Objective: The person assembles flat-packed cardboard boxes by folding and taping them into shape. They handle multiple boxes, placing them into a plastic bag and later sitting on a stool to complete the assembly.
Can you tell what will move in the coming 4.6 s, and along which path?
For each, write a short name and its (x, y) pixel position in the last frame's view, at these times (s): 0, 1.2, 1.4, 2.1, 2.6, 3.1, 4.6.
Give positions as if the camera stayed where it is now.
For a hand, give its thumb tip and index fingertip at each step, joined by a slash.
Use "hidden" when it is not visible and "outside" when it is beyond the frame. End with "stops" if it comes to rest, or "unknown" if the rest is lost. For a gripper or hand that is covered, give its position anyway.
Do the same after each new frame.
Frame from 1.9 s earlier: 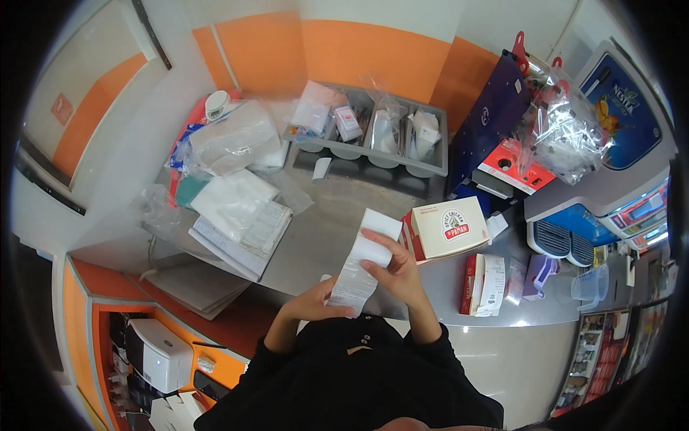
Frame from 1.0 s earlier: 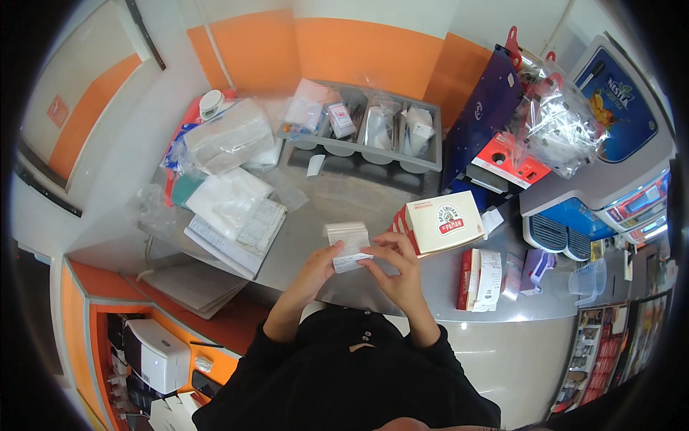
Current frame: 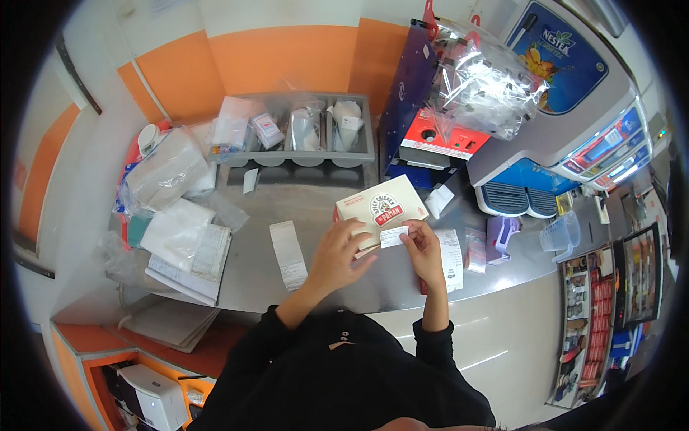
white label backing strip: (289, 254) (289, 254) (289, 254) (289, 254) (289, 254) (289, 254) (318, 274)
cream and red food box: (381, 210) (381, 210) (380, 208) (383, 211) (387, 207) (293, 186) (278, 217)
small white printed sticker: (394, 236) (399, 229) (398, 228) (396, 225) hidden hidden (282, 229)
left hand: (372, 258)/(369, 231) (378, 241)/(389, 231) (378, 243)/(390, 233) (363, 245)/(348, 198) (366, 242)/(328, 189) (291, 264)/(267, 253) (310, 263)/(319, 257)
right hand: (403, 237)/(405, 226) (409, 226)/(416, 217) (402, 235)/(398, 224) (412, 235)/(407, 211) (394, 232)/(375, 182) (306, 207)/(278, 162) (321, 255)/(321, 250)

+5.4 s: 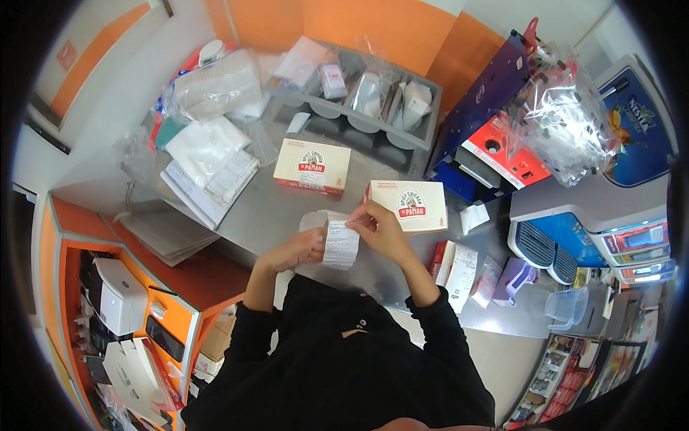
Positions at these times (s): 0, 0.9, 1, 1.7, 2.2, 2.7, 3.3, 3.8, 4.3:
white label backing strip: (334, 240) (320, 251) (320, 251) (320, 251) (320, 251) (320, 251) (320, 251) (300, 244) (281, 234)
cream and red food box: (407, 206) (407, 206) (407, 206) (407, 206) (411, 203) (408, 200) (318, 155) stops
small white printed sticker: (342, 227) (415, 238) (415, 237) (418, 225) (418, 224) (410, 220) (322, 170) stops
left hand: (326, 235)/(338, 230) (401, 235)/(409, 216) (399, 235)/(408, 218) (398, 235)/(410, 226) (396, 237)/(406, 226) (384, 226)/(366, 170) (303, 183)/(272, 146) (306, 230)/(312, 226) (292, 227)/(300, 229)
right hand: (352, 224)/(356, 220) (420, 236)/(424, 229) (419, 237)/(423, 229) (415, 233)/(423, 218) (433, 234)/(433, 224) (442, 209)/(440, 196) (351, 171)/(364, 157) (317, 258)/(323, 241) (302, 245)/(299, 235)

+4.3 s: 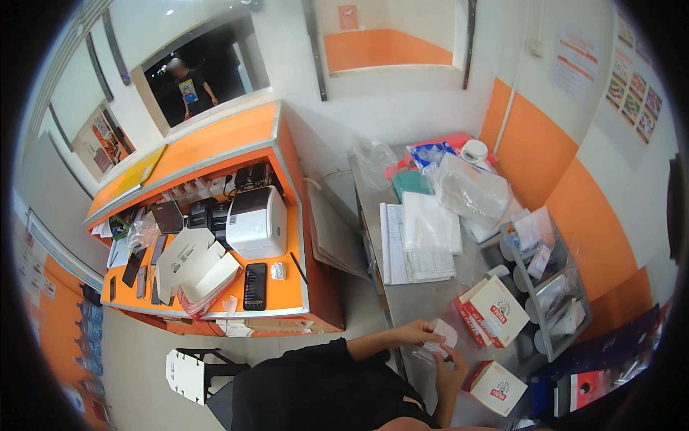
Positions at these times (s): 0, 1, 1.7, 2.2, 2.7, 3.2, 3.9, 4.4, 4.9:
white label backing strip: (439, 339) (473, 345) (424, 202) (404, 219) stops
small white printed sticker: hidden hidden (505, 421) (483, 410) (486, 402) (487, 404) (486, 401) (491, 397) hidden
left hand: (443, 339)/(443, 343) (455, 348)/(474, 332) (410, 214)/(417, 200) (478, 407)/(499, 396) (476, 397)/(491, 397) (475, 398)/(488, 399) (471, 397)/(482, 398) (470, 392)/(479, 394) (433, 367)/(440, 369)
right hand: (436, 355)/(443, 348) (505, 377)/(514, 368) (501, 425)/(530, 422) (484, 414)/(505, 411) (488, 403)/(508, 397) (490, 403)/(510, 394) (486, 406)/(500, 398) (492, 407)/(498, 400) (494, 420)/(495, 421)

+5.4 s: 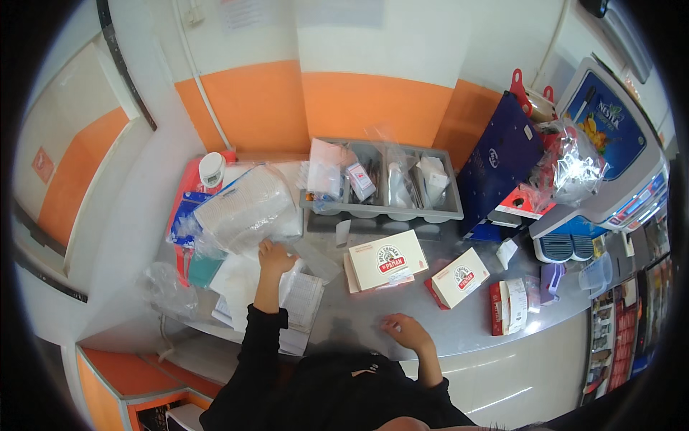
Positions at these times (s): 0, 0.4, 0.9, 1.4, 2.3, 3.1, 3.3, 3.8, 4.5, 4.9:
wrapped pack of white bags: (244, 208) (247, 201) (248, 206) (177, 191) (176, 215) stops
clear plastic bag: hidden hidden hidden (256, 197) (231, 203) (331, 344) (343, 352) (366, 356) (367, 365) (381, 360)
left hand: (292, 256)/(277, 238) (241, 223)/(215, 199) (206, 214)/(212, 209) (148, 223)/(152, 216) (226, 226)/(253, 217) outside outside outside (357, 373)/(342, 367) (354, 353)/(350, 348)
right hand: (384, 327)/(384, 320) (325, 319)/(320, 313) (284, 206)/(298, 211) (264, 226)/(264, 218) (243, 176)/(248, 179) (340, 354)/(346, 342) (355, 363)/(361, 352) (381, 370)/(384, 360) (381, 406)/(392, 395) (399, 403)/(406, 392)

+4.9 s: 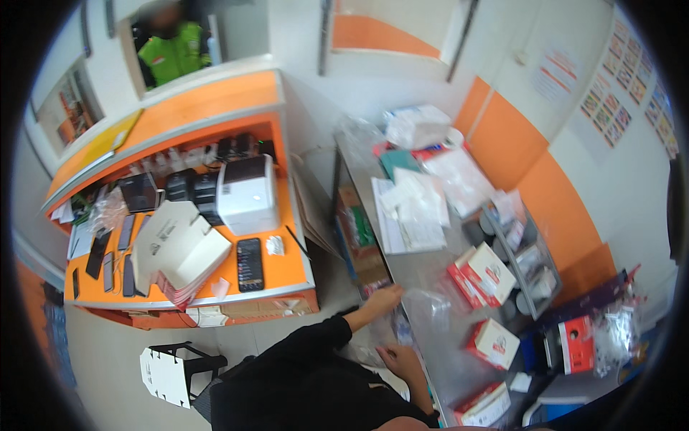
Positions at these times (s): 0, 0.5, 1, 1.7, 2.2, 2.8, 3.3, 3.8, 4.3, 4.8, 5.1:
clear plastic bag: (409, 318) (366, 323) (339, 311) (327, 293) (321, 291) (351, 268) (331, 265) (315, 233) (327, 275) (396, 287) (440, 303)
left hand: (398, 299)/(401, 293) (378, 313)/(377, 309) (334, 295)/(337, 295) (325, 269)/(328, 265) (315, 263)/(318, 260) (297, 258)/(300, 258) (326, 257)/(328, 254) (287, 218)/(290, 204) (324, 250)/(317, 243) (403, 242)/(387, 242) (456, 276)/(439, 274)
right hand: (378, 351)/(387, 354) (378, 320)/(382, 308) (348, 305)/(351, 304) (342, 273)/(338, 278) (336, 273)/(332, 274) (406, 270)/(405, 273) (350, 255)/(351, 263) (349, 243)/(362, 238) (357, 306)/(362, 297) (441, 383)/(459, 368) (471, 392)/(496, 413)

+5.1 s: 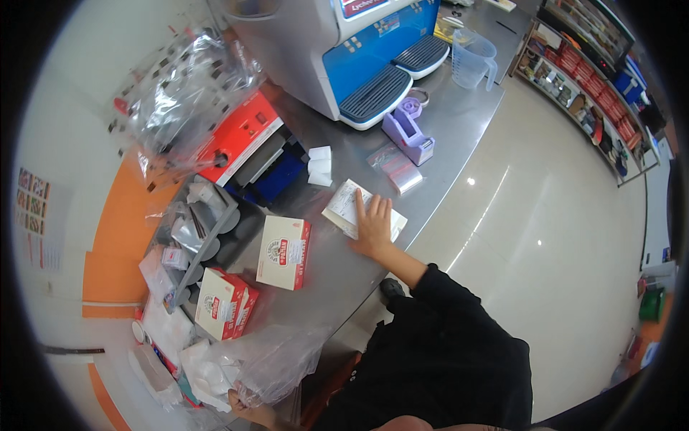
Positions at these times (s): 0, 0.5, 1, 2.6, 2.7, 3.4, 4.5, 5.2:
food box with receipt attached: (365, 214) (347, 234) stops
clear plastic bag: (271, 361) (279, 341) (303, 355) (260, 384) (257, 383) (256, 372) (284, 333) (282, 338)
left hand: (238, 386)/(248, 400) (227, 358)/(233, 362) (272, 368)/(270, 363) outside (272, 430)/outside (241, 422)/(231, 414) (284, 354)/(271, 336) (296, 347)/(275, 325)
right hand: (350, 244)/(365, 192) (357, 238)/(324, 241) (311, 319)/(294, 306) (274, 323)/(265, 318) (269, 328)/(259, 323) (298, 332)/(294, 320) (310, 312)/(279, 306) (195, 228)/(198, 218)

